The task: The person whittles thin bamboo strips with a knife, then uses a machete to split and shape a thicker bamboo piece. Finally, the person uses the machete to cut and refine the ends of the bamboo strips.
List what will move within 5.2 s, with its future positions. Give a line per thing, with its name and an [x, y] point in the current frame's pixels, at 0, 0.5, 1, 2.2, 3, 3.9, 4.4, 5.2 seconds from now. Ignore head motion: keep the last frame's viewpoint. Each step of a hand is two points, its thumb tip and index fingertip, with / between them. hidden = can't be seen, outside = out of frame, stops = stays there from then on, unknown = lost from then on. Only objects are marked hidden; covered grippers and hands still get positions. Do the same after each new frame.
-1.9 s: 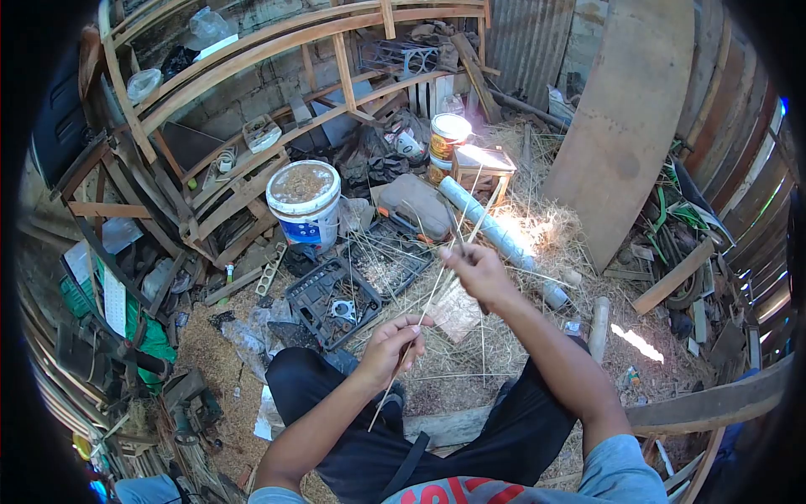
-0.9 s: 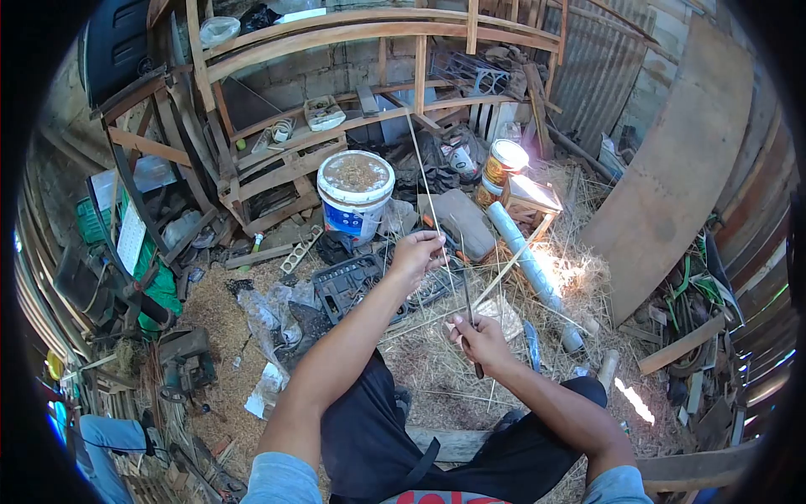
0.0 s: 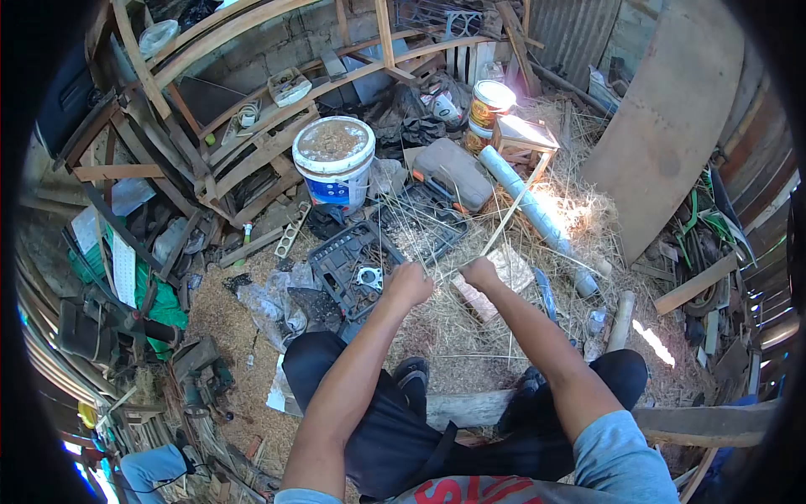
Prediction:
thin bamboo strip: [441, 278] [470, 277] [499, 291] [475, 256] hidden hidden hidden hidden
small knife: [469, 275] [559, 281] [557, 294] [536, 278] [532, 332] stops
machete with black handle: [547, 297] [547, 297] [547, 297] [547, 297] [551, 305] [555, 302] [573, 186] [578, 163]
thick bamboo slat: [514, 207] [514, 207] [514, 207] [514, 207] [517, 205] [511, 190] [515, 203] [518, 241]
left hand: [430, 281]/[417, 276] [464, 276]/[454, 267] [515, 282]/[506, 272] [490, 239]/[485, 234] [499, 253]/[494, 241] [517, 237]/[517, 230] [537, 177]/[541, 189] [542, 217]/[540, 215]
right hand: [457, 266]/[471, 273] [560, 283]/[563, 280] [561, 300]/[564, 299] [542, 284]/[541, 291] [558, 319]/[563, 316] [551, 301]/[555, 313] [563, 207]/[564, 214] [589, 217]/[588, 211]

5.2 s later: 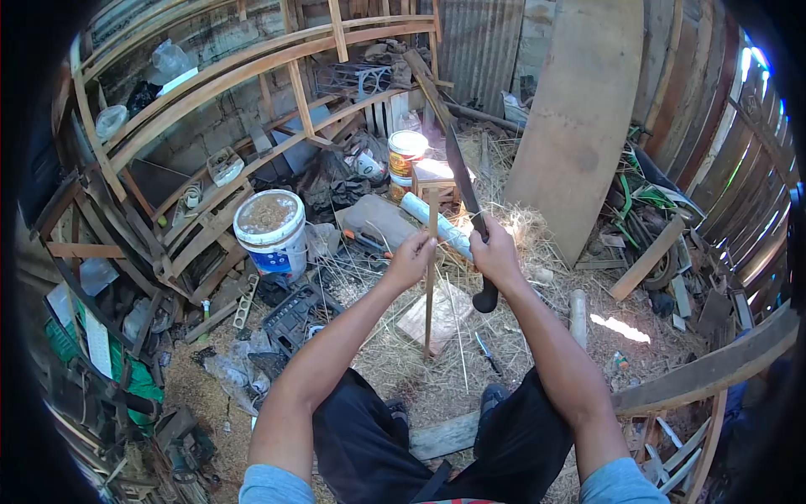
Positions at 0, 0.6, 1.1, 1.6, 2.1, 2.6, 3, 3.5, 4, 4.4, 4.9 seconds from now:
machete with black handle: [463, 186] [456, 195] [434, 206] [419, 212] [423, 208] [419, 213] [440, 223] [439, 217] [471, 242] [448, 274] [405, 244]
thick bamboo slat: [431, 271] [438, 269] [431, 272] [423, 275] [424, 276] [422, 276] [428, 278] [428, 270] [468, 241] [422, 281] [407, 278]
left hand: [435, 243]/[436, 241] [445, 254]/[441, 246] [437, 254]/[437, 248] [425, 255]/[427, 248] [424, 257]/[426, 250] [421, 260]/[420, 253] [431, 256]/[431, 252] [429, 242]/[429, 231] [438, 251]/[441, 241] [415, 260]/[420, 254] [388, 269]/[396, 257]
right hand: [476, 230]/[476, 225] [457, 237]/[462, 232] [444, 244]/[444, 225] [431, 247]/[428, 235] [428, 237]/[431, 235] [422, 237]/[431, 238] [433, 237]/[439, 246] [422, 227]/[432, 231] [430, 227]/[439, 245] [403, 230]/[417, 249] [374, 254]/[396, 250]

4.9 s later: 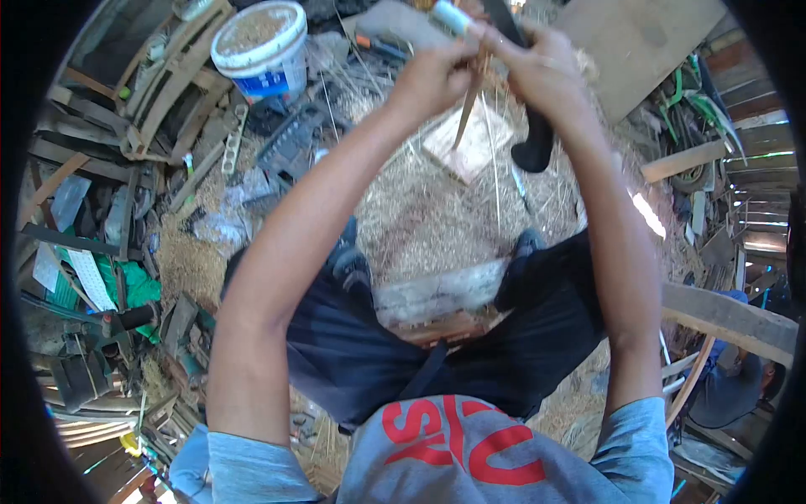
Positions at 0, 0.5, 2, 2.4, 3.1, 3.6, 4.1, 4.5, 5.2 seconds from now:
machete with black handle: [514, 38] [560, 7] [548, 20] [546, 31] [546, 25] [542, 24] [579, 15] [583, 14] [549, 39]
thick bamboo slat: [474, 88] [511, 89] [513, 89] [510, 95] [513, 86] [517, 78] [535, 70] [541, 61] [527, 84]
left hand: [469, 69]/[480, 55] [524, 71]/[526, 64] [516, 85]/[515, 78] [518, 86]/[519, 82] [518, 86]/[515, 82] [520, 82]/[517, 78] [536, 77]/[536, 71] [537, 73]/[534, 70] [526, 84]/[522, 82]
right hand: [473, 40]/[495, 43] [570, 65]/[563, 61] [563, 71]/[553, 49] [558, 76]/[550, 54] [561, 71]/[552, 60] [559, 67]/[547, 55] [593, 59]/[577, 45] [590, 62]/[582, 41] [563, 79]/[558, 68]

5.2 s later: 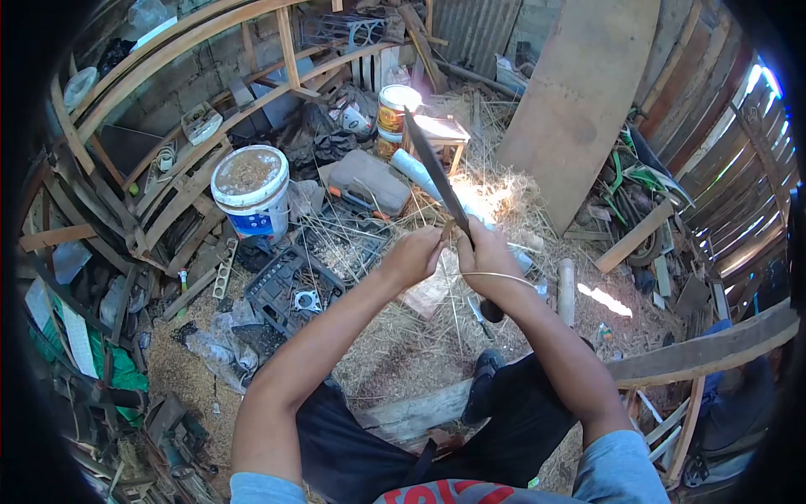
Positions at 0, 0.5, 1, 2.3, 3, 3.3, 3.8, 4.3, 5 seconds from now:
machete with black handle: [451, 204] [450, 196] [453, 191] [457, 205] [437, 209] [435, 224] [440, 239] [430, 255] [421, 216]
thick bamboo slat: [445, 239] [437, 256] [450, 221] [449, 241] [435, 238] [433, 249] [443, 249] [428, 255] [418, 210]
left hand: [443, 240]/[441, 238] [447, 240]/[446, 234] [493, 86]/[496, 79] [471, 156]/[461, 162] [336, 163]/[357, 164] [338, 293]/[327, 293] [355, 270]/[350, 265] [344, 271]/[339, 263] [421, 320]/[423, 314]
right hand: [462, 234]/[460, 225] [462, 226]/[458, 214] [462, 222]/[462, 209] [465, 233]/[461, 211] [448, 239]/[445, 228] [437, 253]/[440, 239] [441, 264]/[446, 252] [428, 290]/[442, 289] [422, 260]/[435, 257]

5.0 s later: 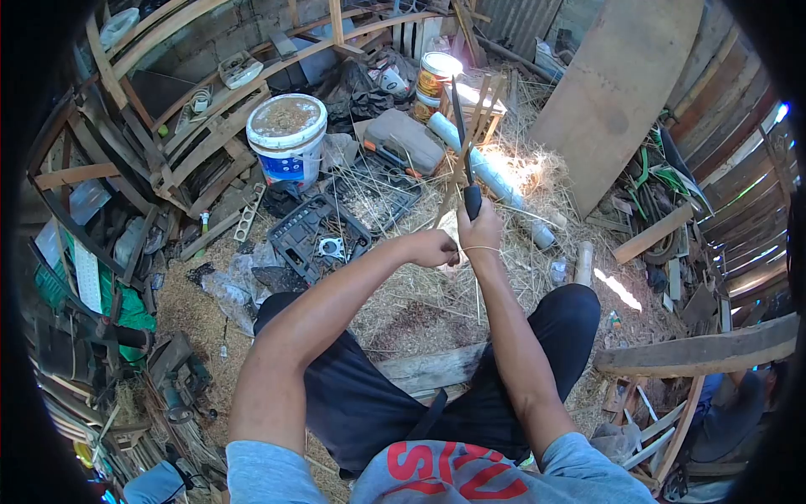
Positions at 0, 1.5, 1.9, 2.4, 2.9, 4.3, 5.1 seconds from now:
machete with black handle: [466, 164] [465, 208] [470, 197] [452, 229] [446, 229] [451, 237] [443, 238]
thick bamboo slat: [463, 157] [464, 196] [494, 175] [460, 222] [449, 195] [449, 207] [441, 182]
left hand: [454, 263]/[455, 260] [365, 216]/[360, 205] [366, 216]/[364, 205] [364, 210]/[360, 200] [371, 207]/[368, 198] [361, 204]/[356, 196] [359, 211]/[356, 204]
right hand: [462, 204]/[475, 204] [460, 239]/[472, 236] [465, 229]/[476, 230] [454, 257]/[465, 257] [444, 249]/[456, 252] [442, 254]/[452, 261] [440, 256]/[452, 261]

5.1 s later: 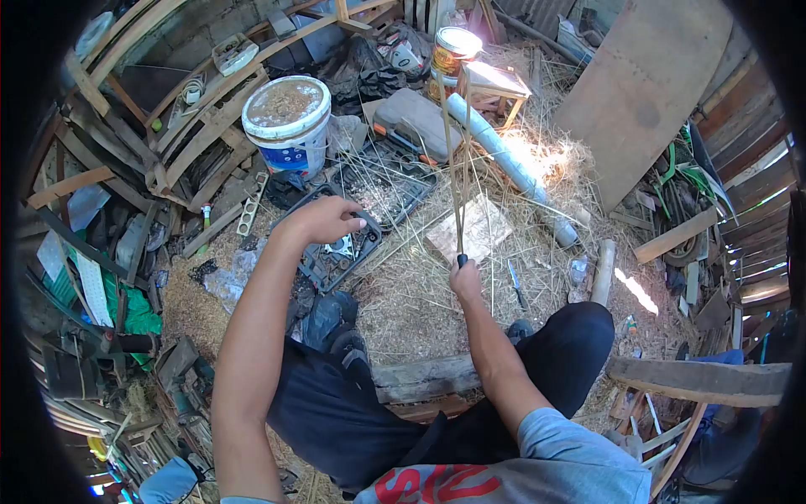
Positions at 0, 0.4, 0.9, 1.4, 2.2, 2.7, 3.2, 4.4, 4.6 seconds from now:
machete with black handle: [460, 239] [466, 241] [465, 252] [471, 246] [463, 270] [444, 240] [464, 257] stops
thick bamboo slat: [458, 176] [483, 180] [473, 184] [479, 200] [460, 207] [427, 139] [486, 178] [472, 177] [464, 168]
left hand: [362, 225]/[360, 213] [370, 218]/[365, 203] [371, 218]/[368, 206] [373, 219]/[369, 207] [382, 229]/[376, 213] [420, 155]/[396, 138] [495, 173]/[492, 176] [503, 175]/[489, 157] [487, 189]/[479, 175]
right hand: [456, 260]/[469, 264] [462, 260]/[473, 264] [461, 270]/[472, 270] [462, 267]/[471, 268] [456, 298]/[468, 300] [441, 273]/[450, 272] [461, 279]/[470, 285] [458, 275]/[466, 285] [460, 279]/[464, 289]

